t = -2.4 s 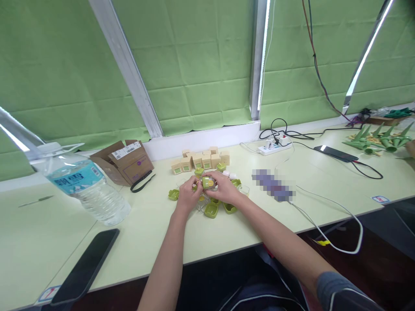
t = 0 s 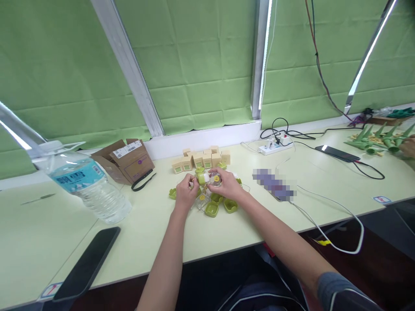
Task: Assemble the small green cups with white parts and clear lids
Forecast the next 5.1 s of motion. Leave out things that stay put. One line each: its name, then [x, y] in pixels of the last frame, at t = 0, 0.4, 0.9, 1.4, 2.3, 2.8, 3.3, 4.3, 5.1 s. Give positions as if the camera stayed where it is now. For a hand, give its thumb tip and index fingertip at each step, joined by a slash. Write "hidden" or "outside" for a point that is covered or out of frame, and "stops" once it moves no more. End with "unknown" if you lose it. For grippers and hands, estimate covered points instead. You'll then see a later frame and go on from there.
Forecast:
green cup with tag: [202, 179] [195, 175] [192, 174] [193, 175] [199, 177] [203, 179] [204, 175] [202, 179] [202, 181]
small white insert: [207, 177] [199, 174] [196, 173] [198, 173] [204, 176] [209, 178] [210, 176] [208, 178] [207, 181]
left hand: [195, 180]/[194, 184] [188, 177]/[188, 182] [185, 177]/[186, 182] [186, 177]/[187, 182] [192, 177]/[193, 182] [197, 178]/[198, 181] [197, 177]/[197, 175] [206, 181]/[204, 173] [204, 182]/[206, 176]
right hand: [209, 186]/[208, 173] [208, 184]/[208, 172] [211, 177]/[213, 166] [211, 180]/[213, 177] [215, 175]/[212, 172] [205, 183]/[207, 178] [206, 183]/[206, 173] [206, 184]/[204, 174] [206, 185]/[201, 177]

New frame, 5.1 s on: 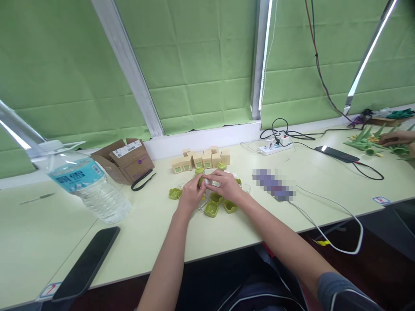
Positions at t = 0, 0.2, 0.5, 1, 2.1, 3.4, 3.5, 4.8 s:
green cup with tag: [202, 181] [201, 182] [201, 182] [201, 182] [203, 180] [200, 179] [199, 179] [193, 177]
left hand: [204, 182]/[206, 176] [204, 182]/[206, 176] [203, 183]/[206, 177] [203, 182]/[206, 178] [208, 185]/[207, 172] [203, 183]/[200, 172] [202, 182]/[199, 171] [196, 181]/[192, 171]
right hand: [206, 185]/[201, 177] [206, 185]/[202, 179] [207, 185]/[202, 178] [207, 185]/[204, 179] [208, 181]/[208, 175] [208, 180]/[206, 173] [208, 180]/[207, 173] [204, 190]/[202, 191]

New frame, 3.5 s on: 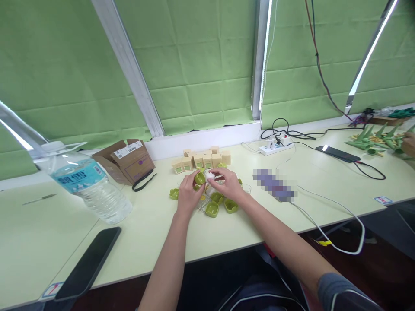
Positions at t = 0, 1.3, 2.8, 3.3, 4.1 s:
green cup with tag: [200, 179] [193, 177] [203, 179] [205, 182] [209, 178]
left hand: [203, 182]/[200, 171] [197, 181]/[192, 171] [206, 183]/[204, 171] [206, 186]/[209, 173] [203, 181]/[206, 177]
right hand: [209, 180]/[207, 173] [205, 190]/[203, 191] [209, 180]/[205, 180] [208, 182]/[208, 182] [211, 178]/[209, 179]

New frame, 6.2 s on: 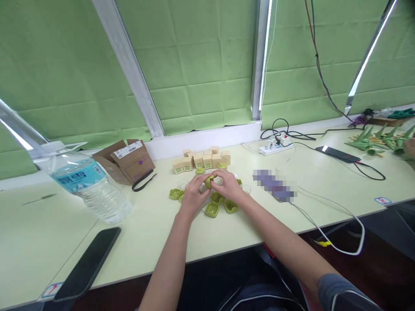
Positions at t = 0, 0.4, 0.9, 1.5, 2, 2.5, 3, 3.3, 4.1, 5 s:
green cup with tag: [209, 181] [208, 181] [207, 181] [206, 180] [198, 175] [198, 175] [197, 175] [194, 176] [189, 174] [190, 173]
left hand: [208, 187]/[212, 174] [207, 187]/[211, 174] [206, 187]/[209, 174] [205, 186]/[207, 173] [198, 183]/[197, 170] [198, 182]/[197, 170] [197, 182]/[196, 169] [197, 182]/[194, 170] [193, 175]/[188, 171] [192, 175]/[189, 171]

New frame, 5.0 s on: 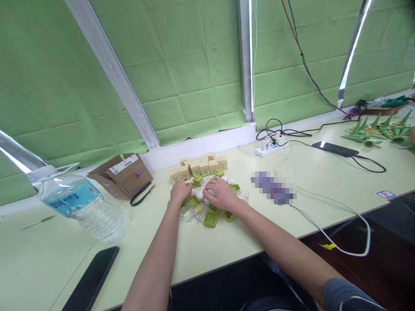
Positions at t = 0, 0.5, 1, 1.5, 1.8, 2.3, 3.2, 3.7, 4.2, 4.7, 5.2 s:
green cup with tag: [197, 180] [197, 180] [196, 182] [194, 176] [194, 181] [197, 191] [199, 191] [199, 192] [198, 191] [189, 189] [189, 188]
clear lid with yellow sticker: [197, 185] [197, 183] [197, 182] [197, 180] [199, 183] [203, 192] [206, 192] [205, 192] [205, 192] [208, 185] [211, 187]
small white insert: hidden hidden hidden hidden [199, 181] [202, 190] [205, 190] [204, 190] [204, 190] [195, 186] [195, 186]
left hand: [191, 184]/[187, 180] [195, 182]/[197, 176] [194, 179]/[194, 181] [189, 171]/[189, 173] [189, 177]/[188, 180] [191, 188]/[189, 190] [194, 189]/[195, 191] [193, 189]/[194, 191] [191, 188]/[192, 191] [184, 187]/[185, 191] [182, 187]/[184, 191]
right hand: [204, 191]/[203, 194] [205, 195]/[205, 199] [205, 195]/[205, 198] [204, 193]/[205, 198] [206, 187]/[207, 191] [200, 200]/[199, 182] [201, 200]/[199, 183] [201, 200]/[199, 183] [201, 199]/[200, 184] [204, 193]/[204, 177] [204, 194]/[205, 179]

